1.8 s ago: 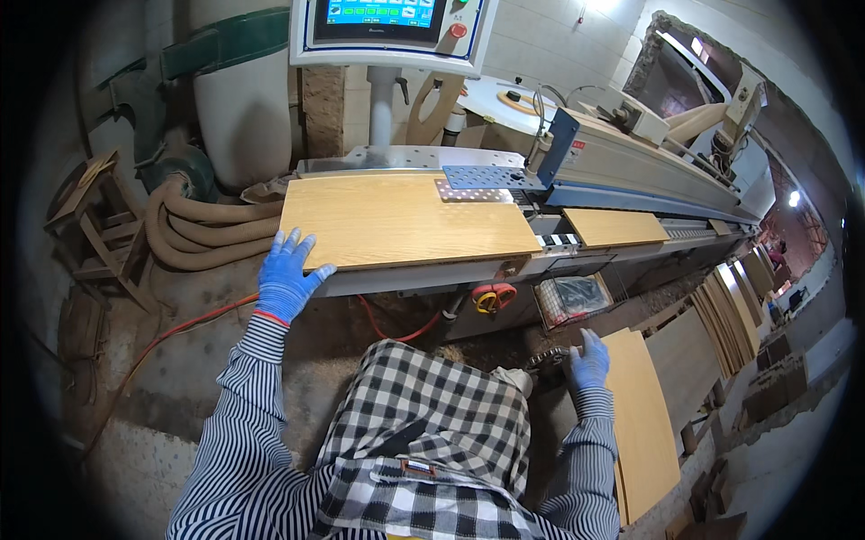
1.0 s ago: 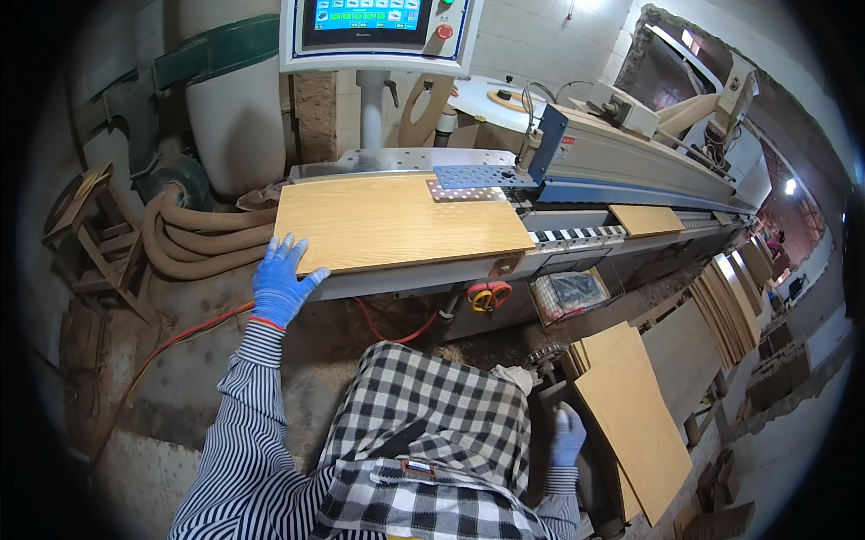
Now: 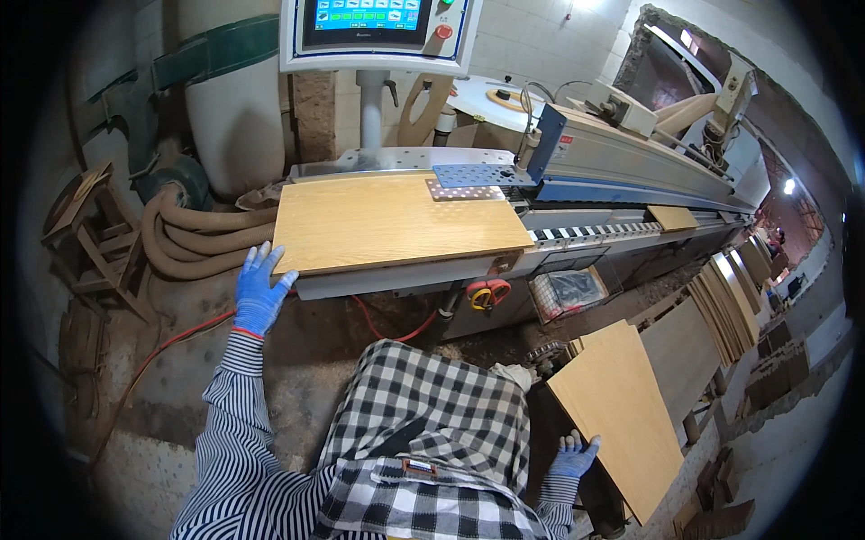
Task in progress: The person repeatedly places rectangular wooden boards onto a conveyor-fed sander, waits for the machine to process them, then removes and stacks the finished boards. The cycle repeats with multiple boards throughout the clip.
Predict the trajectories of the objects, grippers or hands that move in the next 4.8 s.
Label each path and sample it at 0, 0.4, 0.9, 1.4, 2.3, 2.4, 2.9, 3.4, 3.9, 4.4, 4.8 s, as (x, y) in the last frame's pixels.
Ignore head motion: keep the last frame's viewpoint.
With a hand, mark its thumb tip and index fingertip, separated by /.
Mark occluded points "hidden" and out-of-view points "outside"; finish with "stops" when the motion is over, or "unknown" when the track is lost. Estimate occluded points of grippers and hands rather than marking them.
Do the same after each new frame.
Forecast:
light wooden board: (397, 220) (398, 220) (407, 219) (465, 222) (712, 217) stops
light wooden board: (618, 420) (617, 420) (616, 420) (615, 424) (518, 323) (488, 307) (386, 240) (394, 220) stops
light wooden board: hidden hidden hidden hidden (640, 446) (640, 446) (640, 446) (640, 412) (628, 412) (625, 418) (613, 422)
left hand: (294, 276)/(278, 249) (291, 277)/(278, 250) (302, 274)/(286, 243) (370, 265)/(358, 229) (389, 376)/(376, 314) (379, 376)/(364, 318) (311, 300)/(291, 266) (322, 274)/(301, 243) (322, 274)/(300, 243) (323, 273)/(301, 242) (312, 274)/(291, 245)
right hand: (602, 438)/(589, 434) (603, 443)/(589, 437) (615, 455)/(596, 450) (621, 469)/(606, 464) (569, 404)/(563, 393) (541, 373)/(532, 365) (464, 299)/(451, 284) (576, 354)/(585, 332) (552, 393)/(555, 378) (612, 432)/(595, 428) (599, 439)/(584, 435)

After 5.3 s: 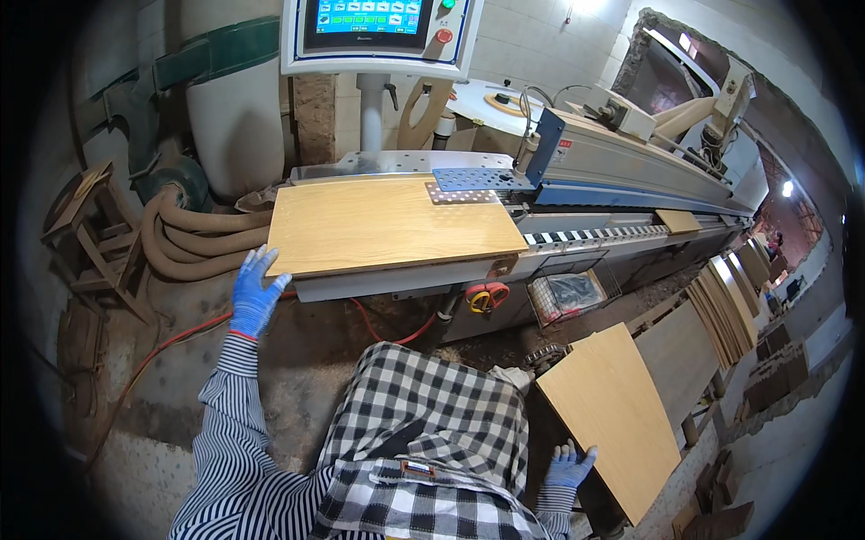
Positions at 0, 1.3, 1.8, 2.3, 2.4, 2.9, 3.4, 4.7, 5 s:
light wooden board: (392, 223) (709, 222) stops
light wooden board: (610, 424) (603, 420) (480, 308) (380, 243) (383, 231) (393, 223) stops
light wooden board: hidden hidden (627, 417) (627, 417) (627, 417) (635, 410) (623, 418) (607, 421) (607, 421)
left hand: (286, 280)/(274, 252) (366, 288)/(359, 256) (374, 372)/(355, 316) (307, 300)/(285, 268) (310, 287)/(289, 256) (319, 274)/(297, 244) (318, 275)/(294, 245) (282, 278)/(273, 251) (277, 279)/(270, 251)
right hand: (599, 448)/(582, 443) (617, 479)/(611, 472) (538, 372)/(528, 363) (463, 302)/(451, 287) (484, 315)/(480, 298) (566, 359)/(571, 337) (544, 407)/(550, 390) (597, 442)/(587, 442) (597, 445)/(583, 442)

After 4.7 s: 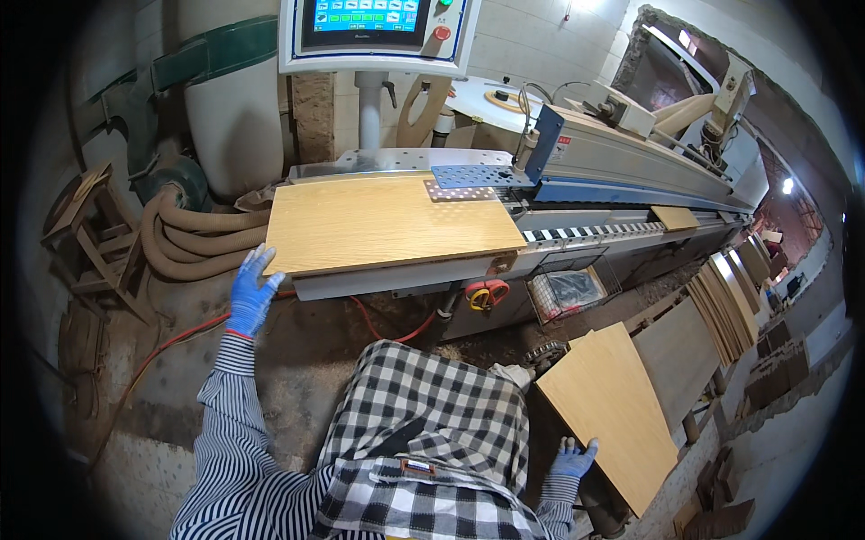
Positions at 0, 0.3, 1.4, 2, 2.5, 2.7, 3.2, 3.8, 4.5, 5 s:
light wooden board: (391, 221) (392, 221) (481, 223) (708, 213) stops
light wooden board: (608, 418) (608, 419) (602, 422) (561, 345) (395, 267) (381, 241) (396, 219) (402, 218) (391, 219) (395, 220)
light wooden board: hidden hidden hidden (624, 410) (624, 410) (624, 410) (632, 410) (624, 416) (604, 419) (604, 419)
left hand: (280, 278)/(271, 250) (276, 278)/(269, 250) (376, 265)/(373, 236) (398, 359)/(387, 307) (316, 329)/(294, 294) (308, 298)/(286, 269) (322, 274)/(298, 246) (322, 274)/(299, 246) (320, 274)/(297, 246) (289, 278)/(275, 253)
right hand: (598, 439)/(587, 439) (598, 442)/(584, 440) (609, 476)/(603, 464) (598, 436)/(596, 417) (463, 304)/(453, 300) (471, 302)/(457, 284) (564, 355)/(572, 333) (544, 412)/(546, 404) (590, 437)/(574, 433) (590, 436)/(574, 432)

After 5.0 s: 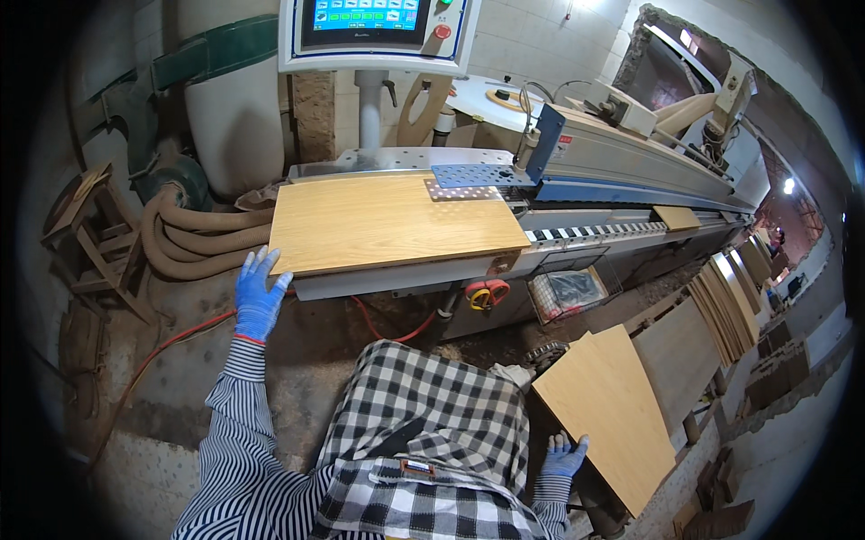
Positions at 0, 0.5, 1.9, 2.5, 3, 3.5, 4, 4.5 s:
light wooden board: (393, 220) (397, 220) (723, 210) stops
light wooden board: (604, 420) (604, 420) (583, 386) (400, 273) (386, 217) (428, 212) (444, 217) (457, 218)
left hand: (288, 277)/(274, 253) (286, 277)/(274, 250) (371, 325)/(358, 281) (313, 335)/(290, 298) (322, 277)/(299, 248) (324, 275)/(300, 245) (322, 275)/(298, 246) (313, 276)/(298, 247)
right hand: (590, 437)/(575, 433) (600, 448)/(579, 442) (614, 467)/(607, 456) (474, 309)/(463, 309) (543, 341)/(551, 325) (557, 374)/(558, 356) (597, 417)/(572, 417) (582, 426)/(563, 428)

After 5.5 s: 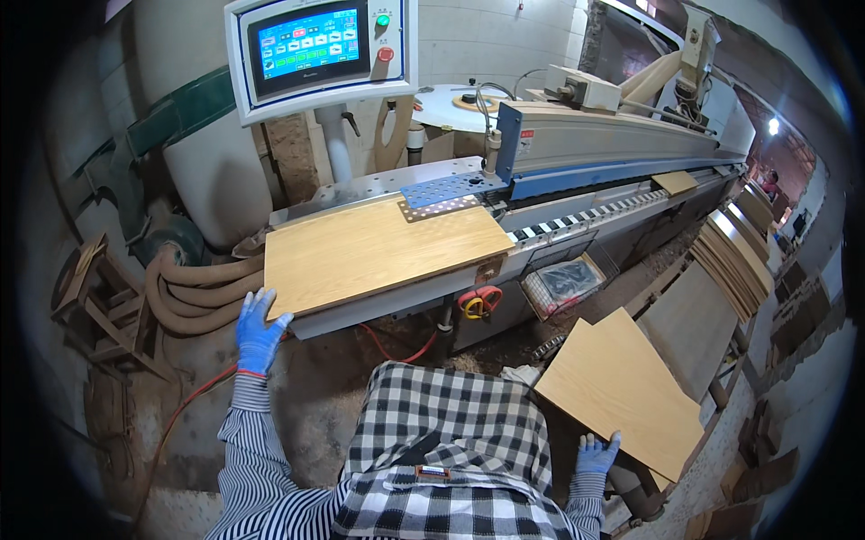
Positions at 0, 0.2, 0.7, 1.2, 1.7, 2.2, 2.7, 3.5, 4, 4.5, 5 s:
light wooden board: (384, 252) (391, 249) (449, 238) (674, 179) stops
light wooden board: (620, 397) (619, 397) (616, 400) (611, 405) (493, 328) (362, 276) (364, 246) (367, 247) (360, 250) (359, 252) (367, 250)
light wooden board: hidden hidden hidden hidden (657, 428) (657, 428) (642, 390) (638, 400) (618, 409) stops
left hand: (288, 319)/(271, 294) (307, 313)/(287, 287) (362, 295)/(350, 266) (354, 304)/(348, 277) (396, 399)/(375, 343) (312, 346)/(286, 319) (318, 312)/(293, 288) (316, 311)/(292, 288) (318, 311)/(293, 288) (290, 319)/(275, 296) (296, 317)/(280, 292)
right hand: (621, 431)/(603, 432) (631, 435)/(611, 434) (628, 447)/(615, 444) (642, 465)/(634, 451) (575, 383)/(569, 370) (462, 308)/(449, 302) (568, 349)/(568, 329) (585, 407)/(575, 409) (602, 429)/(579, 431) (609, 432)/(590, 432) (619, 440)/(600, 439)

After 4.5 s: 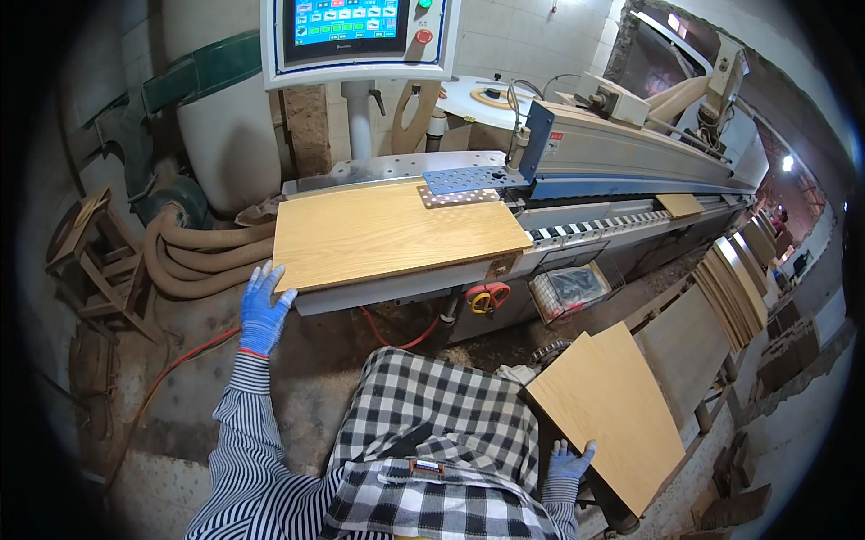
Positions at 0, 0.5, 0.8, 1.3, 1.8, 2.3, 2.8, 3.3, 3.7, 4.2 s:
light wooden board: (397, 232) (406, 231) (435, 230) (648, 208) stops
light wooden board: (605, 420) (606, 421) (605, 421) (604, 420) (510, 335) (382, 267) (392, 233) stops
light wooden board: hidden hidden hidden hidden (647, 448) (647, 448) (634, 407) (631, 407) (621, 407) (595, 418)
left hand: (293, 294)/(279, 268) (299, 293)/(285, 265) (335, 285)/(318, 258) (365, 286)/(362, 257) (394, 390)/(376, 330) (308, 334)/(285, 301) (316, 290)/(294, 261) unknown
right hand: (596, 442)/(576, 440) (604, 451)/(585, 448) (617, 467)/(606, 456) (624, 475)/(619, 462) (579, 397)/(571, 386) (467, 299)/(456, 293) (566, 370)/(573, 346) (559, 383)/(560, 363) (565, 419)/(552, 423) (583, 443)/(571, 442)

